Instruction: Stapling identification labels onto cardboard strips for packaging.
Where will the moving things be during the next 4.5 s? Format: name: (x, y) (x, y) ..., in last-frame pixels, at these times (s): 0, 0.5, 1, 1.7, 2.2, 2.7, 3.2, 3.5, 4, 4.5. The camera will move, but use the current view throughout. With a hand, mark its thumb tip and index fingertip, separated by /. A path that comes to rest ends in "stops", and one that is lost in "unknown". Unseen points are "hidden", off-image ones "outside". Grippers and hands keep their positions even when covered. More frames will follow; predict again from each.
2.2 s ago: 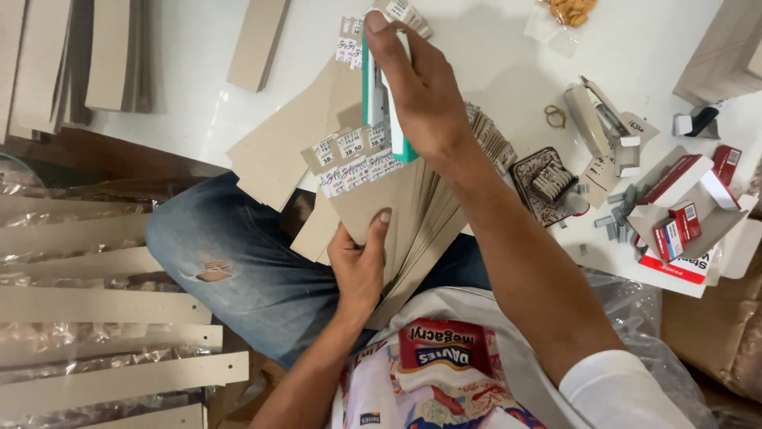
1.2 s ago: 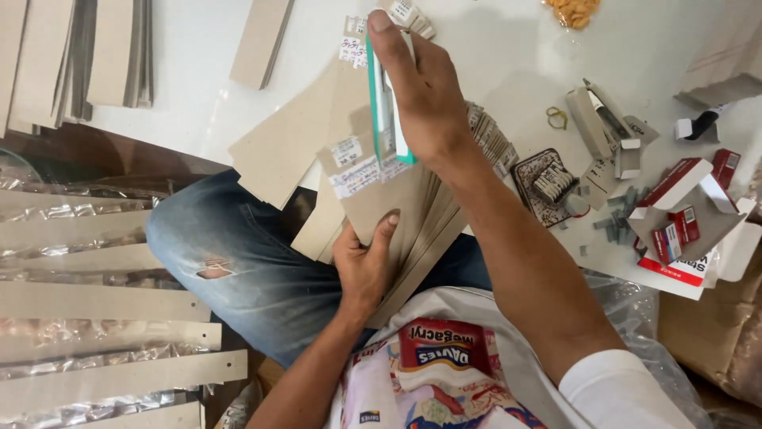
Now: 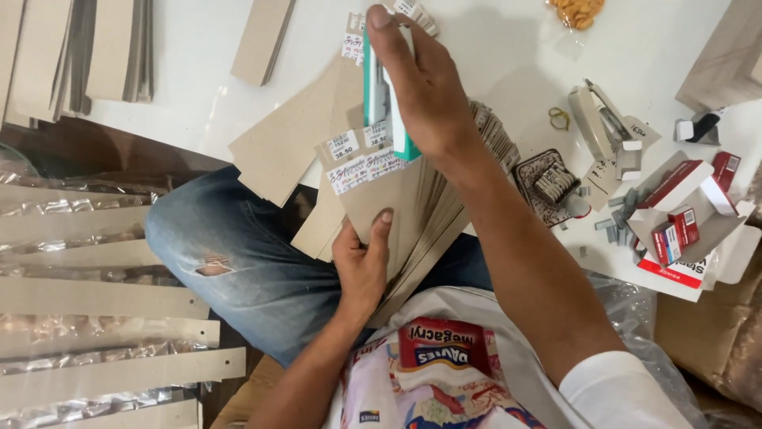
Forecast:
green and white stapler: (385, 91) (394, 86) (377, 98) (362, 112) (556, 79) (470, 274) (495, 223) (487, 226) stops
bunch of labelled cardboard strips: (407, 212) (409, 210) (413, 210) (417, 216) (421, 203) (466, 189) (455, 177) (420, 116) outside outside
bunch of labelled cardboard strips: (312, 126) (312, 126) (312, 126) (312, 126) (312, 126) (312, 126) (312, 126) (312, 126) (312, 126) (383, 72)
left hand: (385, 216)/(383, 203) (379, 220)/(386, 242) (397, 218)/(398, 214) (385, 218)/(397, 230) (406, 229)/(395, 205) (433, 265)/(425, 209) (416, 242)/(404, 207) (375, 197)/(362, 146) outside (368, 87)/(326, 49)
right hand: (381, 20)/(395, 75) (386, 16)/(417, 68) (363, 32)/(393, 94) (348, 36)/(382, 90) (662, 21)/(568, 6) (468, 234)/(462, 233) (530, 188)/(490, 194) (519, 201)/(485, 199) (513, 201)/(480, 198) (512, 200)/(480, 197)

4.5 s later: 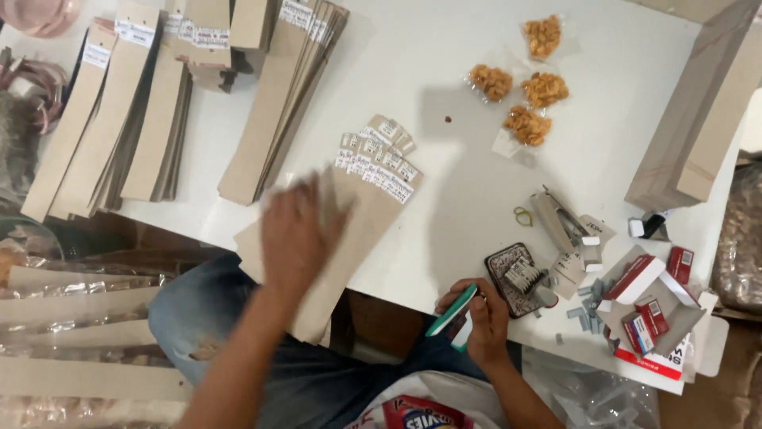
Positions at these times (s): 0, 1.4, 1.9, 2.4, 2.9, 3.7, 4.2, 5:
green and white stapler: (455, 316) (456, 317) (459, 303) (402, 258) (424, 196) (403, 196) (390, 214) (383, 211)
bunch of labelled cardboard strips: (345, 224) (365, 278) (380, 287) (374, 337) (366, 322) (356, 314) stops
left hand: (351, 201)/(317, 176) (360, 321)/(330, 283) (361, 349)/(355, 310) (387, 348)/(368, 312) (367, 304)/(386, 297) (366, 319)/(362, 303) (368, 321)/(364, 305) (366, 319)/(358, 299)
right hand: (476, 298)/(452, 292) (480, 292)/(452, 289) (482, 265)/(453, 278) (385, 214)/(379, 233) (457, 157)/(423, 164) (415, 152)/(403, 165) (398, 165)/(398, 194) (388, 172)/(366, 168)

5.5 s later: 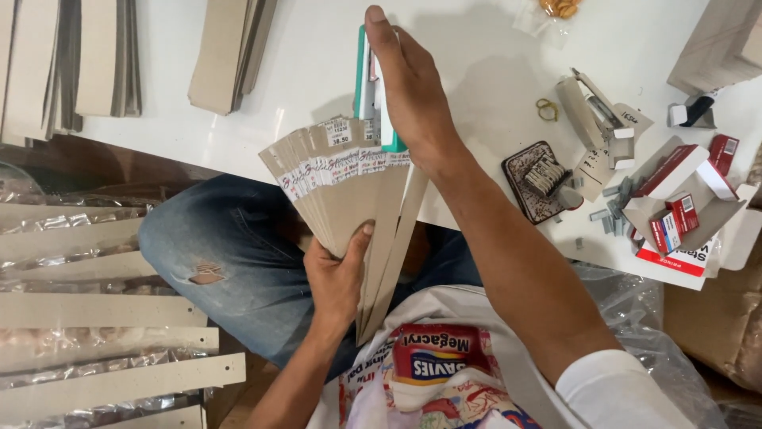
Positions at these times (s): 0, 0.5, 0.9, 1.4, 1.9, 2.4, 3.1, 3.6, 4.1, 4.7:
green and white stapler: (375, 89) (374, 87) (378, 89) (367, 91) (365, 91) (368, 86) (372, 81) (369, 85) (348, 91) (347, 94)
left hand: (371, 230)/(361, 214) (365, 229)/(359, 219) (352, 232)/(365, 242) (368, 230)/(364, 222) (368, 230)/(359, 218) (364, 226)/(358, 220) (361, 229)/(361, 223) (353, 233)/(364, 215) (373, 228)/(361, 215) (367, 227)/(357, 213)
right hand: (377, 15)/(396, 68) (374, 19)/(367, 59) (376, 17)/(405, 67) (362, 16)/(398, 65) (363, 16)/(385, 67) (366, 15)/(371, 60) (367, 7)/(384, 60) (362, 1)/(393, 63) (336, 3)/(371, 64) (333, 13)/(362, 68)

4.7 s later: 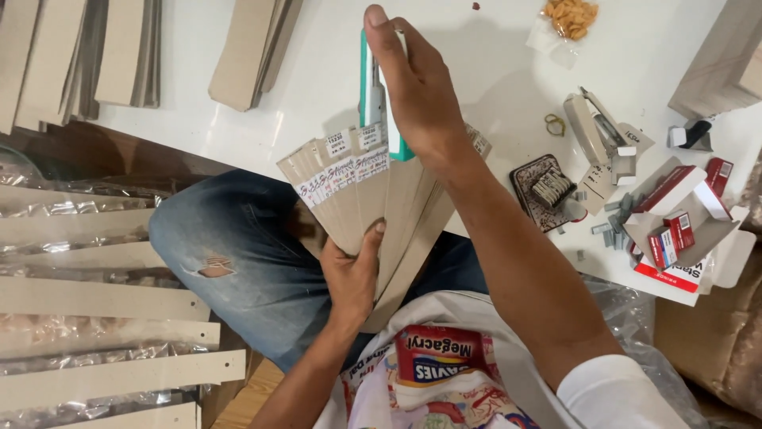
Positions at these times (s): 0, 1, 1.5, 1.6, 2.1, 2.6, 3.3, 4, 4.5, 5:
green and white stapler: (380, 95) (390, 93) (387, 91) (379, 97) (388, 91) (372, 102) (372, 101) (365, 106) (369, 96) (393, 84)
bunch of labelled cardboard strips: (379, 214) (394, 212) (392, 210) (393, 209) (395, 212) (400, 211) (402, 211) (404, 210) stops
left hand: (381, 227)/(370, 214) (383, 223)/(377, 210) (379, 223)/(375, 209) (384, 223)/(375, 207) (377, 226)/(382, 215) (384, 225)/(387, 214) (391, 221)/(387, 207) (393, 220)/(391, 209) (380, 219)/(384, 208) (383, 216)/(394, 210)
right hand: (376, 18)/(395, 72) (392, 15)/(408, 70) (386, 24)/(386, 70) (375, 21)/(393, 77) (388, 24)/(404, 70) (362, 33)/(390, 87) (362, 33)/(388, 86) (351, 47)/(390, 94) (358, 33)/(382, 76) (395, 12)/(405, 63)

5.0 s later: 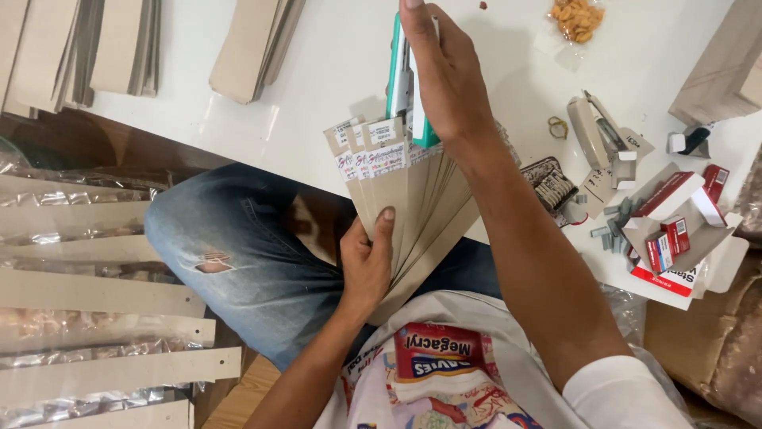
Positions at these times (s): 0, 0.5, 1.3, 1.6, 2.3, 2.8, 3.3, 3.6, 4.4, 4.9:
green and white stapler: (407, 81) (398, 95) (386, 100) (384, 94) (378, 97) (509, 269) (484, 194) (486, 196) (482, 196) (458, 78)
bunch of labelled cardboard strips: (411, 205) (411, 206) (419, 205) (424, 205) (428, 205) (458, 193) (389, 114) outside outside outside
left hand: (388, 214)/(398, 208) (398, 212)/(388, 195) (400, 215)/(401, 225) (385, 216)/(394, 241) (396, 213)/(402, 238) (441, 280)/(427, 228) (363, 156)/(354, 130) (289, 65)/(265, 22) (283, 27)/outside (275, 46)/outside
right hand: (414, 7)/(419, 59) (397, 23)/(421, 74) (380, 32)/(411, 82) (384, 22)/(403, 70) (377, 27)/(393, 80) (496, 234)/(495, 218) (509, 149)/(471, 160) (518, 159)/(479, 168) (516, 161)/(483, 169) (432, 82)/(456, 70)

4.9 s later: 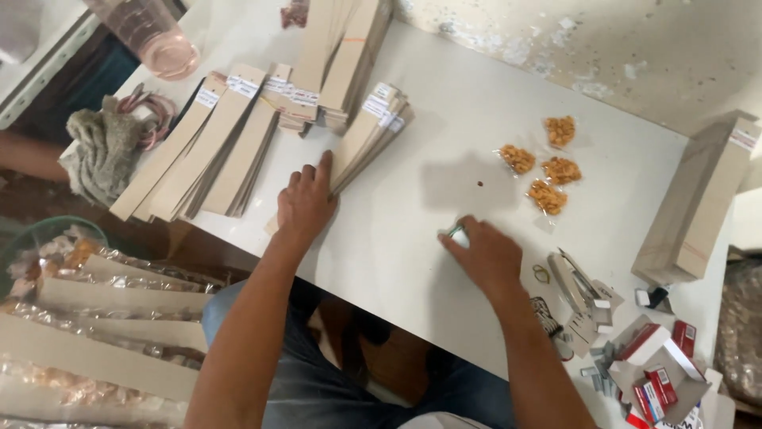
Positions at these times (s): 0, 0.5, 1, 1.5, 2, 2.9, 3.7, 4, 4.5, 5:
green and white stapler: (460, 237) hidden hidden hidden hidden (489, 244) stops
bunch of labelled cardboard strips: (359, 212) (359, 212) (359, 212) (359, 212) (359, 212) (359, 212) (359, 212) (359, 212) (347, 194) (332, 177)
bunch of labelled cardboard strips: (348, 155) (342, 170) (374, 241) (374, 241) (374, 241) (374, 241) (374, 241) (374, 241) (367, 220) (358, 188)
rubber-banded bundle of cardboard strips: (355, 54) (355, 54) (339, 38) (339, 37) (342, 40) (340, 40) (494, 134) (526, 234) (480, 329) (469, 320)
left hand: (333, 199)/(327, 155) (340, 179)/(311, 136) (312, 111)/(305, 76) (310, 108)/(303, 78) (309, 109)/(302, 79) (308, 113)/(303, 79) (345, 132)/(342, 110) (348, 140)/(350, 121) (408, 234)/(406, 197) (394, 184)/(385, 147)
right hand: (441, 236)/(459, 229) (396, 160)/(412, 149) (315, 57)/(352, 44) (319, 50)/(324, 64) (326, 48)/(346, 72) (326, 48)/(325, 66) (493, 163)/(492, 167) (513, 282)/(532, 251) (495, 378)/(491, 340) (487, 369)/(475, 333)

